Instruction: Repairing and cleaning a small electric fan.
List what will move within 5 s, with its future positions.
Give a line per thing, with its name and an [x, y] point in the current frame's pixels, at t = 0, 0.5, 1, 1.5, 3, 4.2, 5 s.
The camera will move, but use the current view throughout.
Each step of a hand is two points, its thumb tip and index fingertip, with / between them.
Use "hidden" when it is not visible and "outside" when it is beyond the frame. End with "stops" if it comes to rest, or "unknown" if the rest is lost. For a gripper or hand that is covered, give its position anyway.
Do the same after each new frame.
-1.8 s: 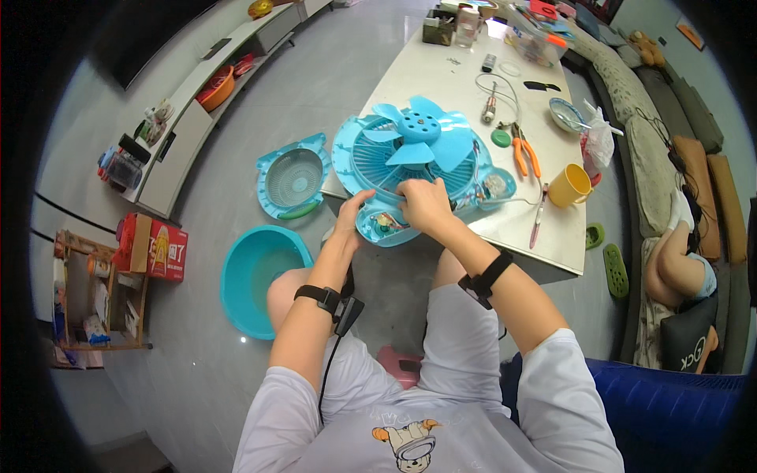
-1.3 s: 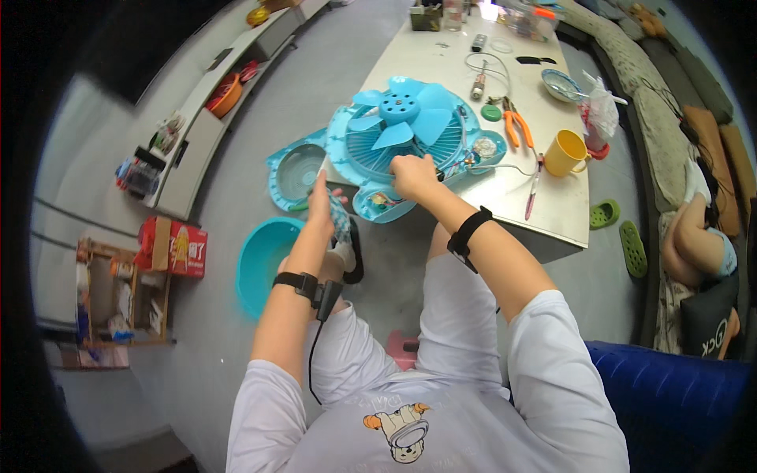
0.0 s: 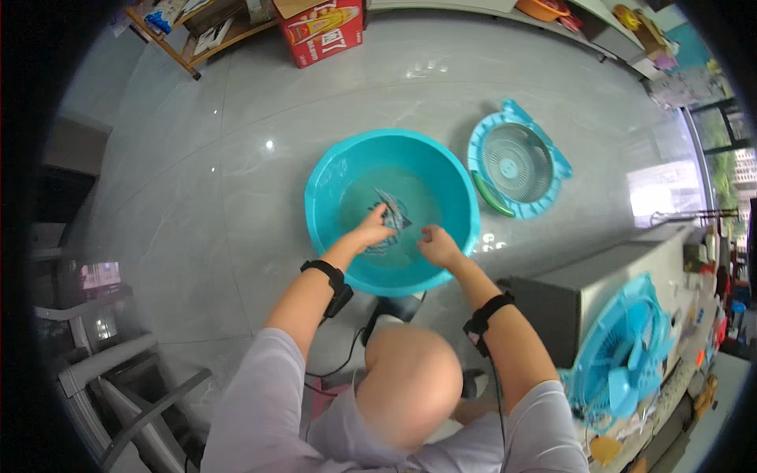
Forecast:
blue and white striped cloth: [393, 213] [387, 223] [390, 230] [392, 231] [394, 221] [393, 205] [385, 198]
left hand: [396, 224]/[394, 204] [381, 215]/[374, 215] [391, 224]/[377, 222] [380, 211]/[374, 220] [386, 204]/[377, 201] [382, 183]/[409, 184] [387, 189]/[381, 184]
right hand: [421, 241]/[425, 228] [397, 222]/[404, 227] [402, 224]/[406, 221] [402, 219]/[407, 224] [406, 216]/[414, 216] [398, 190]/[396, 197] [395, 218]/[390, 211]

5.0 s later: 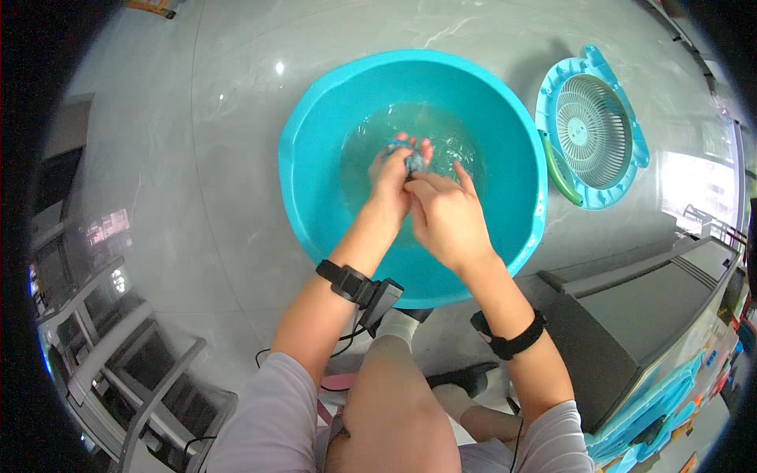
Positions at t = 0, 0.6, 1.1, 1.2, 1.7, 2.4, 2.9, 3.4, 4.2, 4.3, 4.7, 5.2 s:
blue electric fan body with blades: [648, 416] [648, 416] [648, 416] [648, 416] [648, 416] [648, 416] [648, 416] [648, 416] [637, 418] [637, 417] [619, 449] outside
blue and white striped cloth: [410, 160] [424, 176] [423, 171] [422, 176] [400, 174] hidden outside [519, 460] [540, 435] [547, 429] [546, 430] [535, 439]
left hand: [414, 143]/[406, 132] [391, 140]/[408, 153] [403, 137]/[409, 140] [396, 134]/[407, 144] [382, 136]/[390, 146] unknown
right hand: [425, 198]/[418, 185] [436, 191]/[439, 183] [434, 188]/[436, 185] [438, 190]/[438, 188] [507, 251]/[500, 235] outside outside [542, 460]/[542, 450] [560, 441]/[568, 443] [561, 442]/[568, 443] outside outside

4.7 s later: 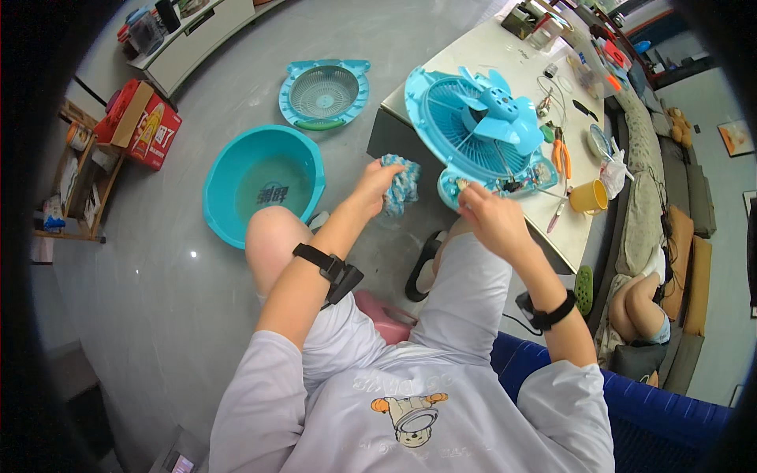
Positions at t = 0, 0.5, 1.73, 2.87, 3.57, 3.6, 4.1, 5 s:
blue electric fan body with blades: [475, 130] [477, 145] [467, 152] [472, 148] [474, 152] stops
blue and white striped cloth: [400, 183] [419, 199] hidden hidden hidden hidden [481, 193] [470, 175]
left hand: [406, 163]/[408, 160] [437, 181]/[432, 174] [453, 164]/[460, 167] [456, 164]/[461, 161] [472, 182]/[471, 170] [472, 184]/[471, 172] [465, 191]/[469, 182] [464, 187]/[468, 181]
right hand: [466, 206]/[471, 201] [466, 233]/[473, 225] [479, 174]/[478, 168] [479, 168]/[483, 168] [484, 160]/[486, 161] [484, 161]/[486, 161] [479, 165]/[484, 166] [481, 165]/[492, 158]

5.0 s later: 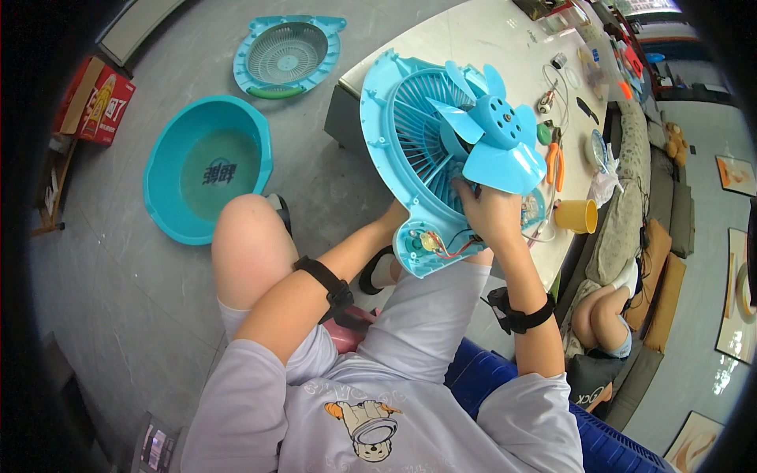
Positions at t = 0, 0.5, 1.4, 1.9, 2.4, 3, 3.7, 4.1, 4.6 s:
blue electric fan body with blades: [450, 151] [449, 156] [446, 154] [444, 157] [439, 156] [440, 155] [441, 155] [437, 155] [433, 155]
blue and white striped cloth: [447, 180] [451, 182] [453, 195] [438, 192] [428, 196] [432, 194] [436, 187] [433, 199] [375, 267]
left hand: [438, 194]/[443, 186] [434, 198]/[439, 199] [424, 212]/[426, 197] [413, 219]/[419, 213] [407, 233]/[410, 220] [406, 232]/[417, 219] [415, 225]/[426, 215] [406, 242]/[412, 234] [413, 235]/[415, 226]
right hand: [463, 179]/[478, 171] [476, 174]/[483, 169] [476, 197]/[472, 181] [451, 201]/[459, 184] [446, 205]/[456, 189] [447, 202]/[458, 191] [457, 194]/[462, 190] [447, 204]/[456, 192] [467, 198]/[466, 189]

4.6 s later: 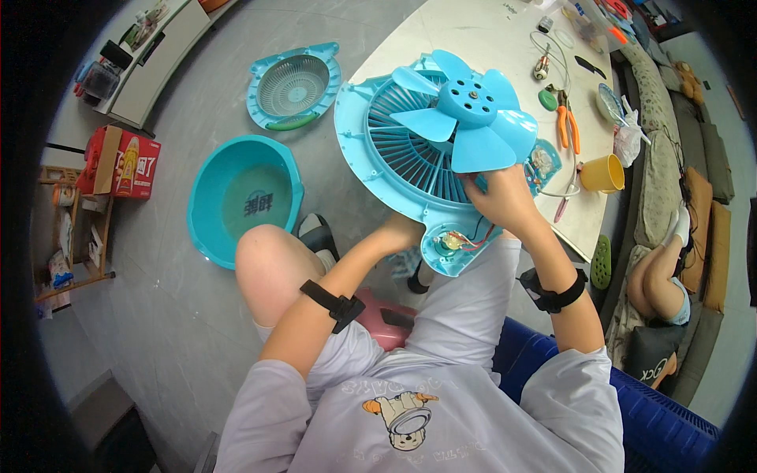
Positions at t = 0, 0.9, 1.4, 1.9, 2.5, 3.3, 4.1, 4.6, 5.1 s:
blue and white striped cloth: [405, 263] [424, 237] [422, 238] [421, 239] [459, 181] [462, 177] hidden hidden hidden
left hand: [434, 226]/[436, 217] [426, 183]/[436, 183] [415, 174]/[434, 170] [424, 176]/[440, 177] [450, 205]/[447, 189] [444, 204]/[438, 180] unknown
right hand: [472, 178]/[469, 170] [456, 182]/[457, 169] [449, 183]/[452, 168] [460, 177]/[463, 167] [459, 179]/[466, 162] [469, 164]/[468, 154] [482, 159]/[480, 152] [458, 171]/[467, 153] [456, 162]/[462, 149]

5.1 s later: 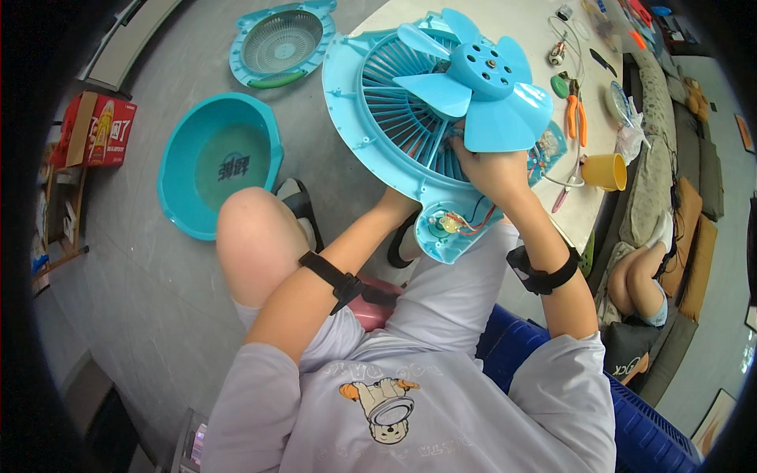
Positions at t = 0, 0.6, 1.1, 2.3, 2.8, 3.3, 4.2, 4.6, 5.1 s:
blue and white striped cloth: hidden hidden hidden [440, 155] [437, 158] [397, 218] [404, 235] [412, 213] [414, 217]
left hand: [450, 174]/[439, 142] [430, 182]/[419, 150] [438, 165]/[420, 129] [409, 180]/[415, 166] [408, 202]/[416, 183] [406, 198]/[414, 185] [420, 179]/[420, 180] [422, 163]/[424, 154] [423, 147]/[438, 142]
right hand: [458, 135]/[466, 122] [446, 143]/[453, 131] [461, 126]/[469, 125] [456, 154]/[463, 142] [447, 163]/[457, 146] [446, 164]/[458, 144] [457, 163]/[460, 149] [451, 161]/[454, 149] [445, 165]/[452, 148]

